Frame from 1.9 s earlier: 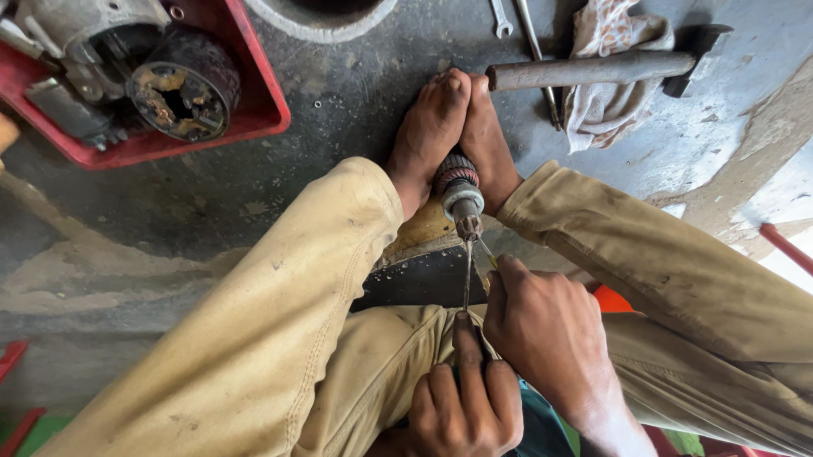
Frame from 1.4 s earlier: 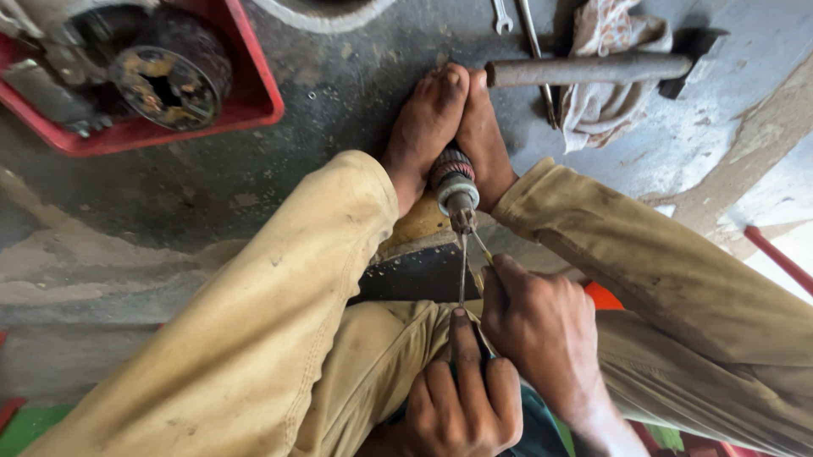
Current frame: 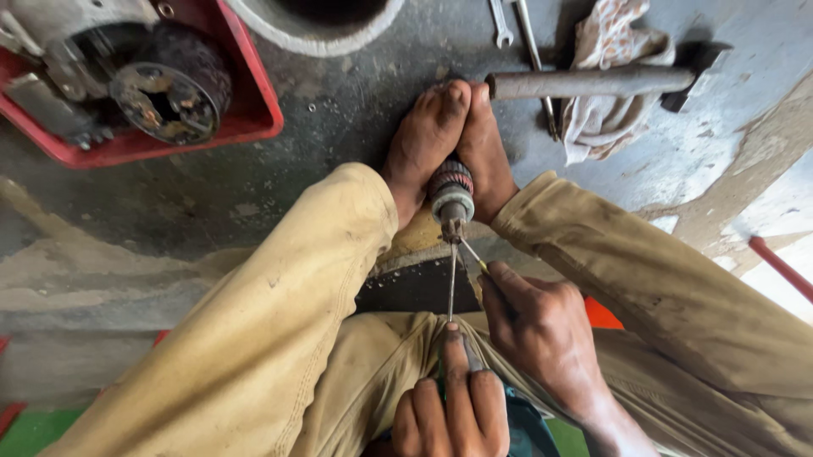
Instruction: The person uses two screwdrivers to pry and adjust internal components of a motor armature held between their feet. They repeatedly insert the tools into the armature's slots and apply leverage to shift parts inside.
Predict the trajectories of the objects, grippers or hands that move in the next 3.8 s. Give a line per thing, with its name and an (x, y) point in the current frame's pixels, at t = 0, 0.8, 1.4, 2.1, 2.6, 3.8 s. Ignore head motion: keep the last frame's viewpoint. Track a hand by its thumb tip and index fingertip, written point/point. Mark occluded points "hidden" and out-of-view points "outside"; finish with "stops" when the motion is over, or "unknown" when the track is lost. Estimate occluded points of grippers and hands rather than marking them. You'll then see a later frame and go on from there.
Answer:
small yellow screwdriver: (485, 268) (488, 266) (491, 265) (464, 256) (499, 264) (481, 250)
left hand: (454, 355)/(459, 394) (462, 355)/(464, 395) (472, 358)/(468, 391) (469, 355)/(469, 398) (465, 348)/(463, 382) (491, 335)/(483, 345)
right hand: (483, 286)/(487, 270) (487, 282)/(492, 263) (491, 284)/(492, 264) (477, 274)/(471, 263) (501, 287)/(507, 262) (473, 278)/(488, 246)

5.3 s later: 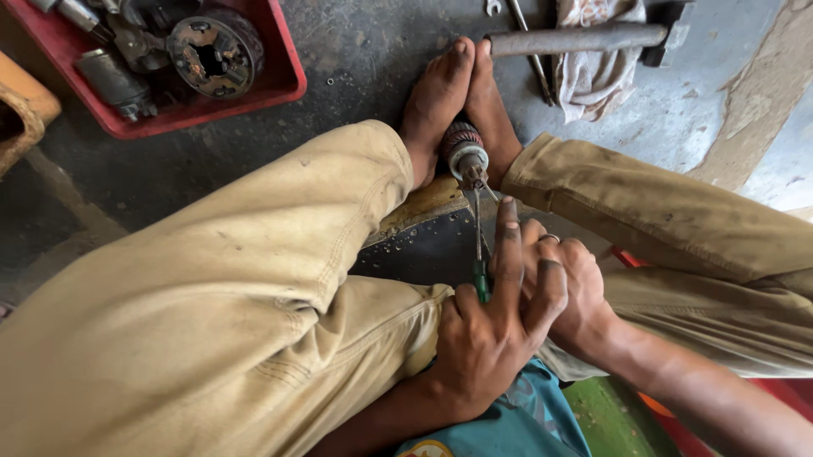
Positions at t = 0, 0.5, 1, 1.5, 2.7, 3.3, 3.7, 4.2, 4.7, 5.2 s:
green-handled screwdriver: (479, 254) (478, 252) (484, 255) (484, 259) (463, 259) (458, 256) (466, 259) (471, 261) (463, 252) (463, 248)
small yellow screwdriver: (498, 203) (499, 197) (500, 196) (501, 194) (503, 198) (508, 218) (495, 221) (492, 214) (489, 207) (547, 208)
motor armature: (467, 154) (467, 154) (467, 154) (467, 154) (467, 154) (467, 154) (467, 154) (467, 154) (467, 154) (491, 155)
left hand: (524, 276)/(537, 252) (538, 286)/(568, 269) (545, 294)/(591, 289) (548, 304)/(547, 297) (473, 286)/(470, 265) (470, 284)/(474, 292) (479, 282)/(482, 301) (495, 297)/(494, 298) (490, 313)/(476, 312) (523, 282)/(521, 280)
right hand: (521, 264)/(515, 207) (513, 229)/(524, 215) (514, 261)/(525, 250) (517, 243)/(533, 251) (523, 212)/(537, 223) (514, 242)/(514, 213) (496, 244)/(499, 216) (505, 239)/(519, 248) (491, 227)/(501, 225) (543, 214)/(547, 206)

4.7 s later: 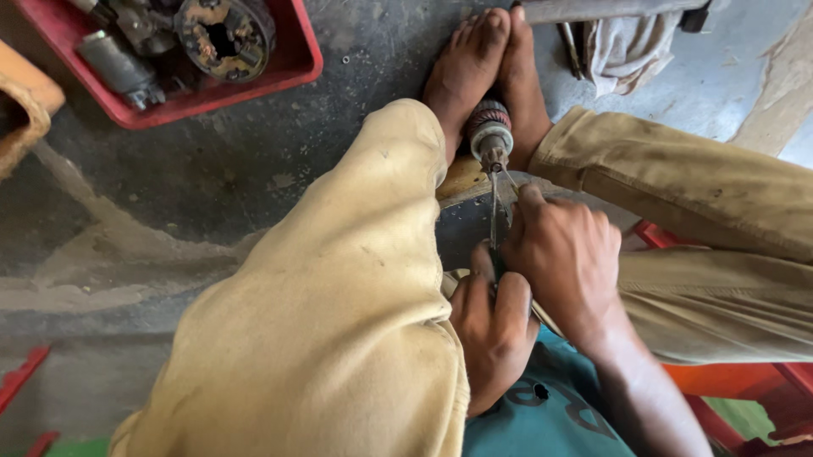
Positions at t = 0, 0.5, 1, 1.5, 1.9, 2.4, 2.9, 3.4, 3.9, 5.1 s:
green-handled screwdriver: (493, 239) (493, 235) (494, 232) (416, 102) (455, 97) (469, 105) (450, 104) (473, 143) (483, 231) (518, 191)
small yellow screwdriver: (516, 190) (576, 189) (534, 188) (537, 163) (563, 157) (583, 160) (584, 163) (577, 170) (526, 231) (509, 232)
motor armature: (490, 135) (518, 135) (516, 135) (516, 135) (494, 129) (500, 134) (489, 131) (497, 134) stops
left hand: (522, 301)/(510, 302) (553, 268)/(553, 266) (487, 263)/(491, 240) (442, 176)/(467, 129) (476, 161)/(490, 118) (470, 173)/(503, 140) (481, 166)/(486, 128) (470, 200)/(478, 160) (477, 266)/(468, 222) (488, 263)/(472, 240)
right hand: (519, 211)/(528, 209) (572, 196)/(575, 187) (533, 203)/(536, 181) (516, 179)/(524, 160) (529, 163)/(530, 156) (544, 159)/(550, 154) (545, 163)/(553, 158) (535, 169)/(543, 164) (497, 225)/(480, 213) (524, 205)/(510, 180)

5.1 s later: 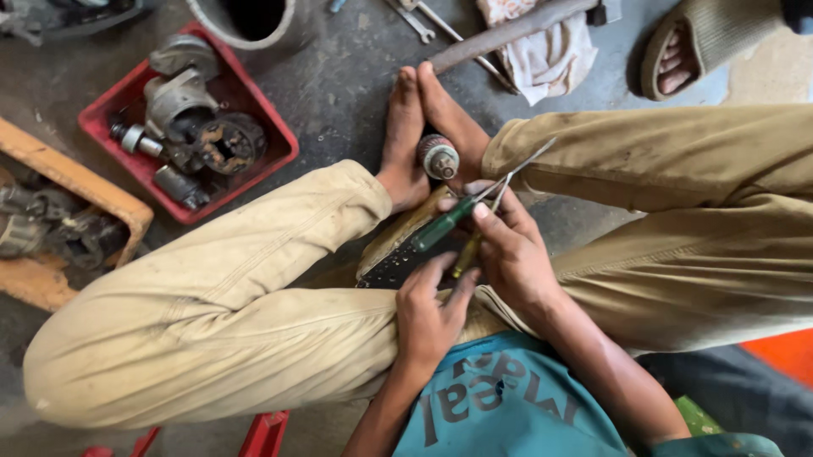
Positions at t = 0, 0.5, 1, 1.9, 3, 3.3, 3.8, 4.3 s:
green-handled screwdriver: (475, 201) (516, 175) (534, 188) (612, 219) (427, 264) (437, 250) (428, 236) (438, 232)
small yellow screwdriver: (478, 239) (473, 244) (466, 239) (511, 274) (534, 191) (470, 188) (479, 188) (471, 186)
left hand: (472, 273)/(455, 255) (453, 278)/(445, 261) (438, 268)/(447, 257) (485, 316)/(483, 299) (435, 311)/(415, 289) (439, 293)/(413, 278) (433, 276)/(406, 263) (454, 253)/(423, 258)
right hand: (482, 211)/(467, 193) (521, 183)/(512, 167) (514, 206)/(507, 188) (568, 244)/(573, 227) (496, 177)/(485, 158) (437, 178)/(425, 142) (427, 177)/(430, 137) (427, 180)/(431, 148)

